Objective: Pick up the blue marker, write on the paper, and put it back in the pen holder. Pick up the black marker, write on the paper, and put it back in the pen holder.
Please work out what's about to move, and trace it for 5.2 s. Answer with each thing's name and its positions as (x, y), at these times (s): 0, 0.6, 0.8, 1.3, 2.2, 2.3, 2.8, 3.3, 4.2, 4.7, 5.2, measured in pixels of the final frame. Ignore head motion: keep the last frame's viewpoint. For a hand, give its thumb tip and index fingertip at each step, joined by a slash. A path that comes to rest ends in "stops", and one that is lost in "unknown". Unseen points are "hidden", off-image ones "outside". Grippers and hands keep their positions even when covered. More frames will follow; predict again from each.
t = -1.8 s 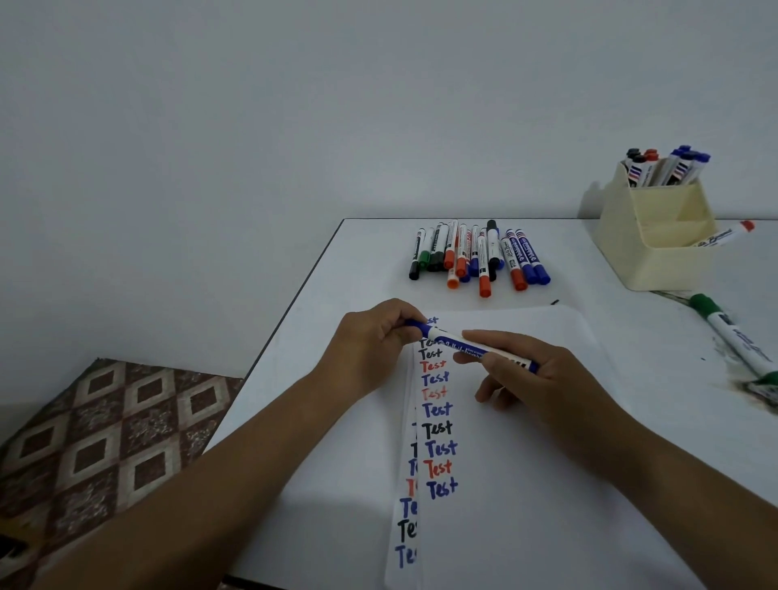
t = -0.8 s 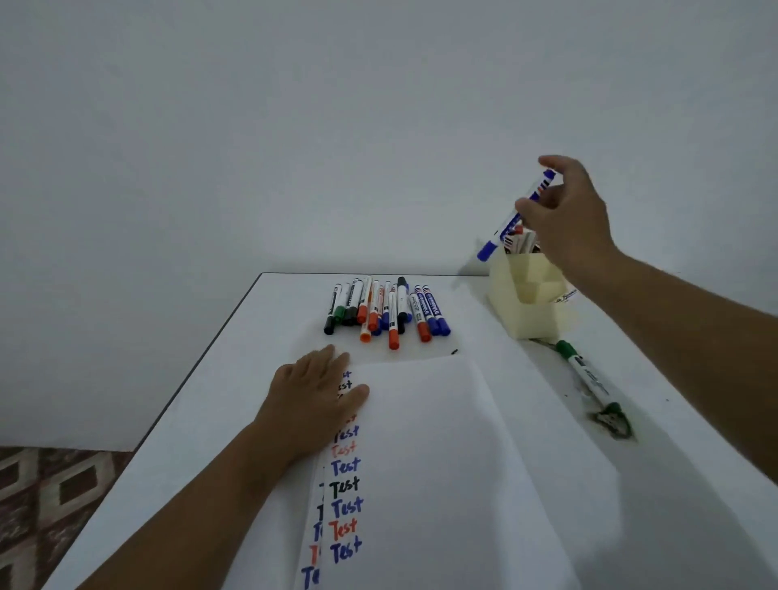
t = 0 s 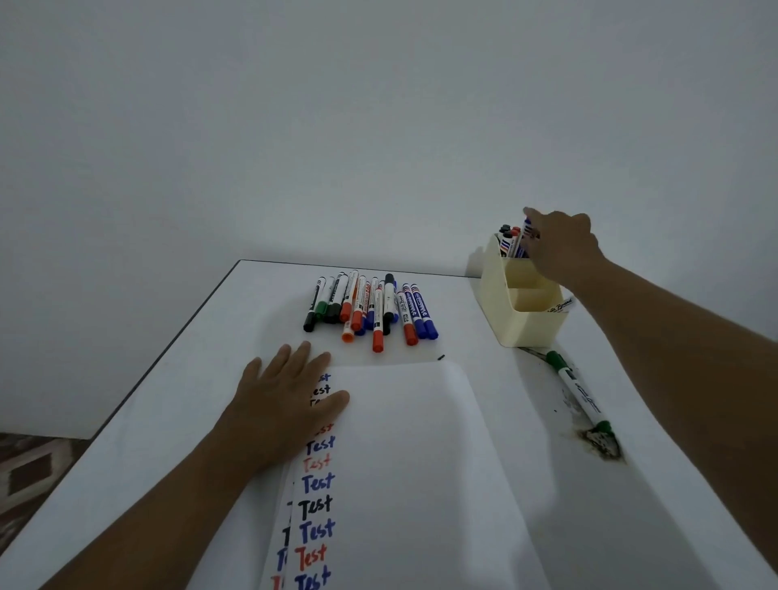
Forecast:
black marker: (315, 304) (315, 304) (315, 304) (315, 304) (293, 285) (293, 285) (307, 284) (393, 346) (423, 378) (417, 386) (400, 501)
black marker cap: (310, 325) (310, 325) (310, 325) (310, 325) (277, 301) (276, 300) hidden hidden (293, 349) stops
left hand: (339, 405)/(330, 353) (342, 396)/(326, 350) (342, 395)/(326, 351) (316, 344)/(309, 323) (275, 306)/(281, 303) (272, 305)/(278, 308) (276, 315)/(291, 314) (352, 358)/(368, 362) (293, 351)/(308, 308) (340, 430)/(350, 379) (339, 433)/(347, 380)
right hand: (529, 236)/(525, 218) (397, 352)/(386, 336) (376, 385)/(399, 376) (387, 408)/(396, 370) (389, 408)/(399, 368) (388, 407)/(398, 367) (382, 412)/(395, 370) (386, 334)/(380, 326) (447, 353)/(429, 364) (403, 377)/(399, 375) (349, 548)/(363, 537)

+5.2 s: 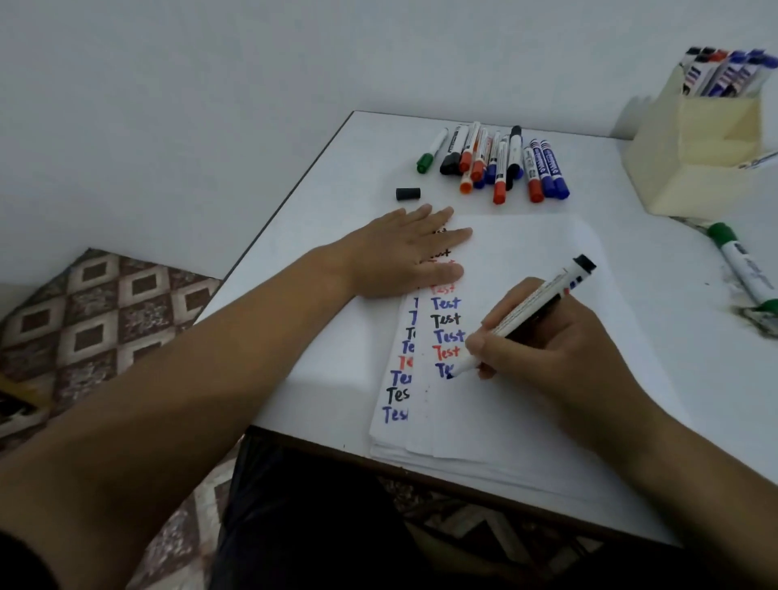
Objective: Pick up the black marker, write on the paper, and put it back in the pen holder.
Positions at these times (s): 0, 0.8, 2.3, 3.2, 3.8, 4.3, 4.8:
black marker: (525, 313) (517, 320) (530, 317) (577, 217) (534, 216) (518, 217) (507, 220)
black marker cap: (408, 193) (408, 193) (408, 193) (408, 193) (408, 201) (436, 206) (445, 211)
left hand: (455, 268)/(465, 225) (456, 271)/(464, 225) (455, 273)/(464, 226) (454, 258)/(457, 221) (405, 202)/(411, 197) (424, 209)/(437, 200) (432, 214)/(449, 208)
right hand: (472, 339)/(486, 333) (459, 344)/(479, 342) (477, 345)/(500, 346) (576, 202)/(561, 202) (543, 220)/(534, 210) (529, 225)/(520, 210) (519, 223)/(512, 208)

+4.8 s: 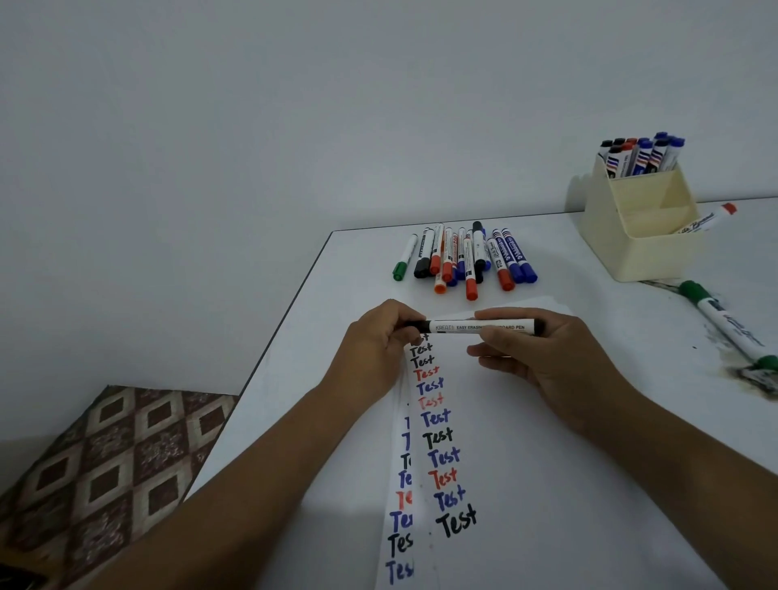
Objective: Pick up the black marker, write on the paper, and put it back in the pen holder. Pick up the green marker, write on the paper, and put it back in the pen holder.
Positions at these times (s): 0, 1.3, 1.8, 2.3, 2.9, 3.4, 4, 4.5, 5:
black marker: (477, 326) (659, 110) (637, 148) (630, 151) (629, 152) (650, 114) (618, 176) (626, 188) (626, 188)
black marker cap: (418, 326) (628, 165) hidden hidden hidden (628, 161) hidden hidden hidden
left hand: (410, 327)/(423, 321) (444, 355)/(425, 308) (441, 354)/(427, 305) (442, 351)/(426, 305) (445, 350)/(426, 305) (444, 350)/(426, 304) (445, 348)/(427, 304) (447, 349)/(428, 305) (400, 280)/(401, 263)
right hand: (488, 328)/(478, 314) (672, 88)/(686, 40) (647, 119)/(640, 104) (645, 128)/(632, 117) (642, 127)/(631, 121) (682, 69)/(675, 55) (627, 161)/(632, 127) (486, 350)/(473, 298) (477, 384)/(468, 326)

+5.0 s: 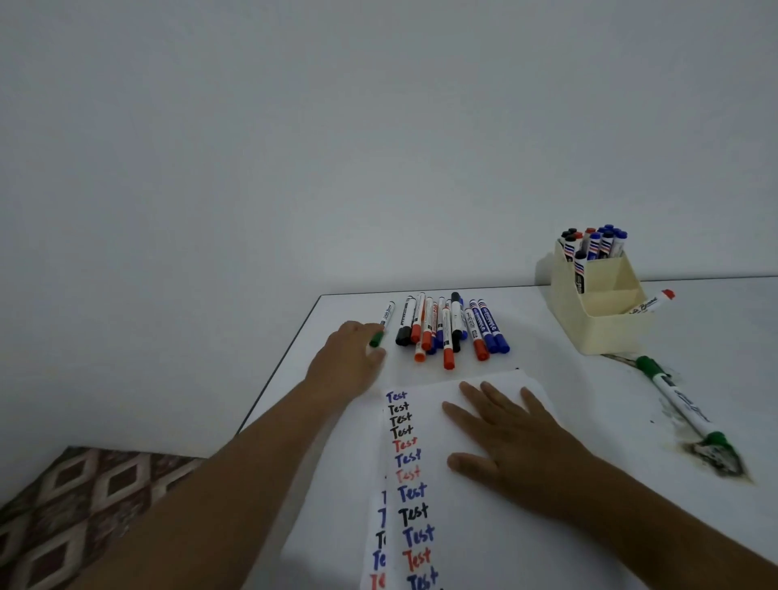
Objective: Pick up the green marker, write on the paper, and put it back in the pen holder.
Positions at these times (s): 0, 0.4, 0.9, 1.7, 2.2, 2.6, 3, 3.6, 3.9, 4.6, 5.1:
green marker: (384, 324) (377, 327) (401, 332) (511, 384) (495, 423) (506, 428) (468, 533) (457, 581) (462, 577) (469, 578) (476, 572)
green marker cap: (377, 339) hidden hidden (372, 362) (377, 364) (372, 370) stops
left hand: (382, 348)/(383, 331) (362, 340)/(361, 337) (385, 352)/(392, 354) (369, 368)/(384, 341) (382, 365)/(393, 337) (417, 445)/(423, 402) (418, 459)/(422, 407) (415, 453)/(422, 405) stops
right hand: (451, 456)/(443, 396) (453, 455)/(443, 396) (452, 460)/(444, 397) (517, 367)/(515, 365) (501, 419)/(492, 400) (500, 405)/(491, 417) (436, 559)/(437, 541) outside outside outside outside

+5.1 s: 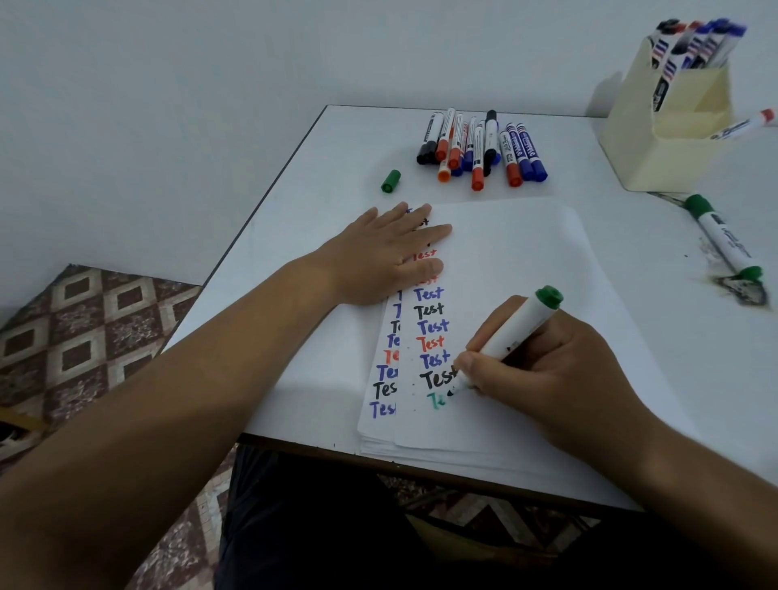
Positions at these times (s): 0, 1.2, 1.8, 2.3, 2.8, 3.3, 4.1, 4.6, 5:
green marker: (507, 338) (528, 281) (544, 223) (542, 207) (523, 215) (542, 202) (635, 117) (693, 105) (685, 104)
green marker cap: (390, 181) (390, 181) (392, 179) (416, 181) (464, 210) (484, 192) (580, 154) hidden hidden
left hand: (433, 262)/(445, 220) (434, 262)/(445, 221) (398, 184)/(396, 169) (411, 179)/(421, 173) (453, 206)/(471, 198) (473, 176)/(485, 175) (451, 226)/(419, 184) stops
right hand: (462, 359)/(475, 365) (491, 293)/(498, 280) (546, 223)/(551, 208) (551, 211)/(535, 196) (541, 213)/(526, 204) (560, 201)/(541, 192) (663, 93)/(664, 74) (692, 99)/(695, 73) (683, 104)/(701, 58)

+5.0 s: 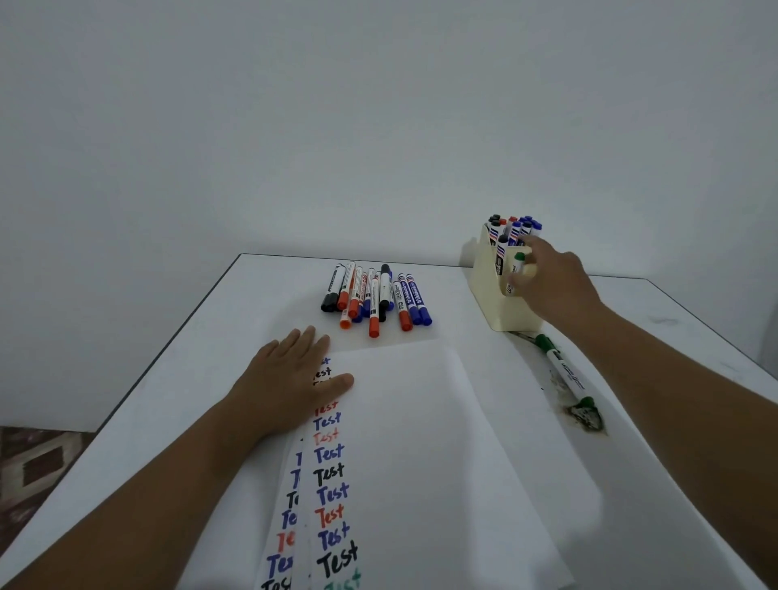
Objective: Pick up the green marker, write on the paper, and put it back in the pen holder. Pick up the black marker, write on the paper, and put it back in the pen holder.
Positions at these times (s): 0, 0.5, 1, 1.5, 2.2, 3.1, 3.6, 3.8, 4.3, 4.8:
black marker: (332, 288) (332, 288) (332, 288) (326, 285) (295, 285) (381, 331) (413, 359) (410, 364) (418, 363) (398, 499)
black marker cap: (327, 304) (327, 304) (327, 304) (322, 301) (279, 303) (284, 319) (286, 327) (292, 330) (281, 336) (281, 336)
left hand: (348, 379)/(326, 333) (350, 378)/(324, 335) (332, 321)/(321, 288) (326, 307)/(314, 294) (275, 315)/(285, 302) (346, 350)/(346, 349) (278, 336)/(299, 304) (284, 337)/(305, 307) (345, 403)/(353, 359) (341, 404)/(349, 362)
right hand: (513, 275)/(518, 244) (374, 421)/(376, 358) (372, 422)/(376, 359) (373, 421)/(376, 359) (372, 426)/(375, 359) (371, 329)/(364, 328) (415, 350)/(405, 353) (414, 354)/(404, 356) (408, 347)/(403, 353) (353, 559)/(360, 541)

